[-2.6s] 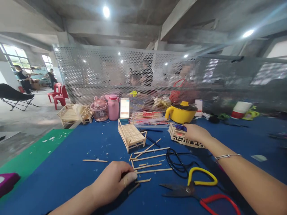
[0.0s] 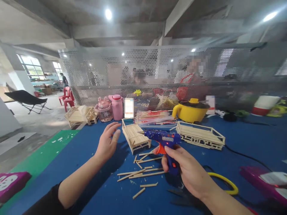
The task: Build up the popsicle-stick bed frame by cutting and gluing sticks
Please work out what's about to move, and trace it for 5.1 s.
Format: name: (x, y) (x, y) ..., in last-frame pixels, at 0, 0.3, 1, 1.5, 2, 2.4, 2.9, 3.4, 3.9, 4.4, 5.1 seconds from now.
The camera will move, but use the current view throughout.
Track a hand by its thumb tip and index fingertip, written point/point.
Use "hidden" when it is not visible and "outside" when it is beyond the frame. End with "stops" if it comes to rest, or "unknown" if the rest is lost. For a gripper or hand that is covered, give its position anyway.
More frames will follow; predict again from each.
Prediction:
blue hot glue gun: (165, 142) (161, 146) (155, 150) (155, 151) (155, 151) (161, 147) (161, 145) (160, 145) (165, 143) (209, 122) (193, 127)
left hand: (119, 130)/(120, 125) (125, 129)/(130, 125) (128, 131)/(134, 126) (128, 131)/(134, 126) (129, 131)/(134, 127) (128, 131)/(134, 127) (128, 131)/(134, 127) (128, 132)/(134, 127) (128, 131)/(134, 127) (128, 131)/(134, 127) (122, 131)/(128, 121)
right hand: (164, 144)/(157, 146) (160, 147)/(155, 154) (156, 152)/(152, 162) (156, 151)/(154, 161) (157, 150)/(156, 158) (162, 149)/(158, 153) (162, 149)/(159, 154) (161, 148)/(160, 157) (166, 146)/(163, 152) (211, 125)/(210, 119) (192, 130)/(189, 124)

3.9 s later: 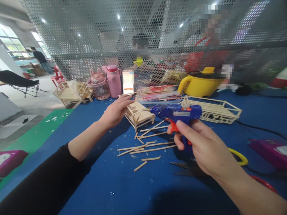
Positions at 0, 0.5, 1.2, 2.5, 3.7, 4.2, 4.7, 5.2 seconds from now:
blue hot glue gun: (178, 115) (234, 90) (210, 99) (213, 102) stops
short wooden stick: (136, 135) (136, 135) (136, 135) (136, 135) (136, 135) (136, 133) (135, 131) (142, 115)
left hand: (128, 107)/(135, 102) (128, 106)/(135, 101) (121, 106)/(128, 95) (127, 153)/(125, 151) (129, 156)/(126, 156) (130, 145)/(130, 145) (133, 132)/(134, 134) (126, 123)/(122, 118)
right hand: (178, 120)/(172, 127) (238, 93)/(236, 86) (208, 102)/(204, 95) (144, 136)/(142, 140) (143, 135)/(139, 137) (140, 133)/(138, 137) (136, 130)/(137, 135) (144, 114)/(145, 118)

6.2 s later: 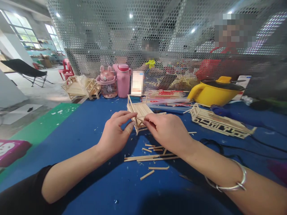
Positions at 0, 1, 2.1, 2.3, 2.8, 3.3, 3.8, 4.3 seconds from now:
left hand: (133, 121)/(137, 115) (132, 121)/(129, 107) (136, 131)/(131, 113) (136, 131)/(132, 113) (137, 132)/(133, 114) stops
right hand: (145, 121)/(146, 124) (155, 117)/(154, 121) (147, 118)/(146, 105) (147, 119)/(145, 107) (143, 119)/(144, 113) (144, 118)/(144, 117) (139, 118)/(138, 117) (140, 118)/(138, 120)

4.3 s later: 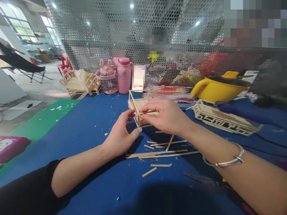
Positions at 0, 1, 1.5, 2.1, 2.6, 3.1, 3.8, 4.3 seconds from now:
unfinished stick bed frame: (144, 110) (146, 111) (146, 113) (143, 112) (150, 122) (145, 124) (145, 127) (146, 122)
scissors with red and yellow handles: (219, 186) (219, 186) (219, 186) (229, 187) (233, 175) (254, 182) stops
left hand: (140, 128)/(135, 111) (140, 127)/(136, 114) (134, 126)/(131, 109) (131, 123)/(125, 108) (136, 137)/(130, 121) (137, 142)/(133, 125) (138, 145)/(136, 129) (133, 135)/(130, 123)
right hand: (143, 114)/(140, 116) (169, 114)/(166, 98) (164, 124)/(160, 100) outside/(241, 183) (208, 141)/(199, 113) (143, 117)/(136, 101) (138, 121)/(132, 102) (165, 119)/(164, 102)

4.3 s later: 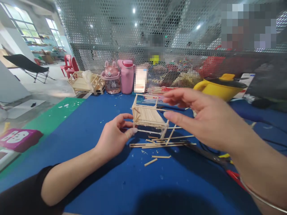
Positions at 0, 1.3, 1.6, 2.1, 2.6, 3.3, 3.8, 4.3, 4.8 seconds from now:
unfinished stick bed frame: (149, 117) (148, 114) (148, 115) (144, 113) (146, 118) (148, 121) (151, 121) (148, 121) (148, 121)
bunch of loose wooden sticks: (162, 143) (173, 142) (172, 145) (178, 142) (183, 130) (181, 127) (184, 129) stops
left hand: (137, 128)/(134, 119) (136, 126)/(132, 118) (136, 127)/(131, 120) (132, 124)/(124, 117) (134, 135)/(126, 131) (137, 139)/(129, 135) (145, 137)/(138, 127) (143, 133)/(138, 128) (144, 132)/(139, 127)
right hand: (165, 112)/(165, 98) (168, 147)/(156, 151) (170, 150)/(164, 159) (176, 146)/(167, 152) (179, 133)/(172, 135) (174, 131)/(174, 134) (177, 125)/(166, 115) (153, 125)/(141, 115) (154, 125)/(141, 115)

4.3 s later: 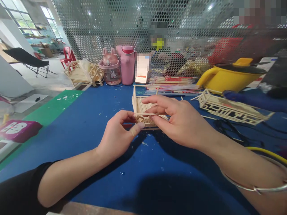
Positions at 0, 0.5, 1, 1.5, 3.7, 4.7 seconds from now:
unfinished stick bed frame: (149, 110) (149, 111) (150, 111) (149, 111) (139, 109) (146, 110)
left hand: (144, 124)/(139, 119) (145, 123)/(139, 117) (142, 124)/(136, 114) (141, 123)/(138, 117) (127, 122)/(121, 129) (138, 129)/(130, 135)
right hand: (155, 115)/(141, 103) (155, 114)/(141, 104) (165, 120)/(144, 103) (159, 118)/(140, 103) (251, 178)/(255, 182) unknown

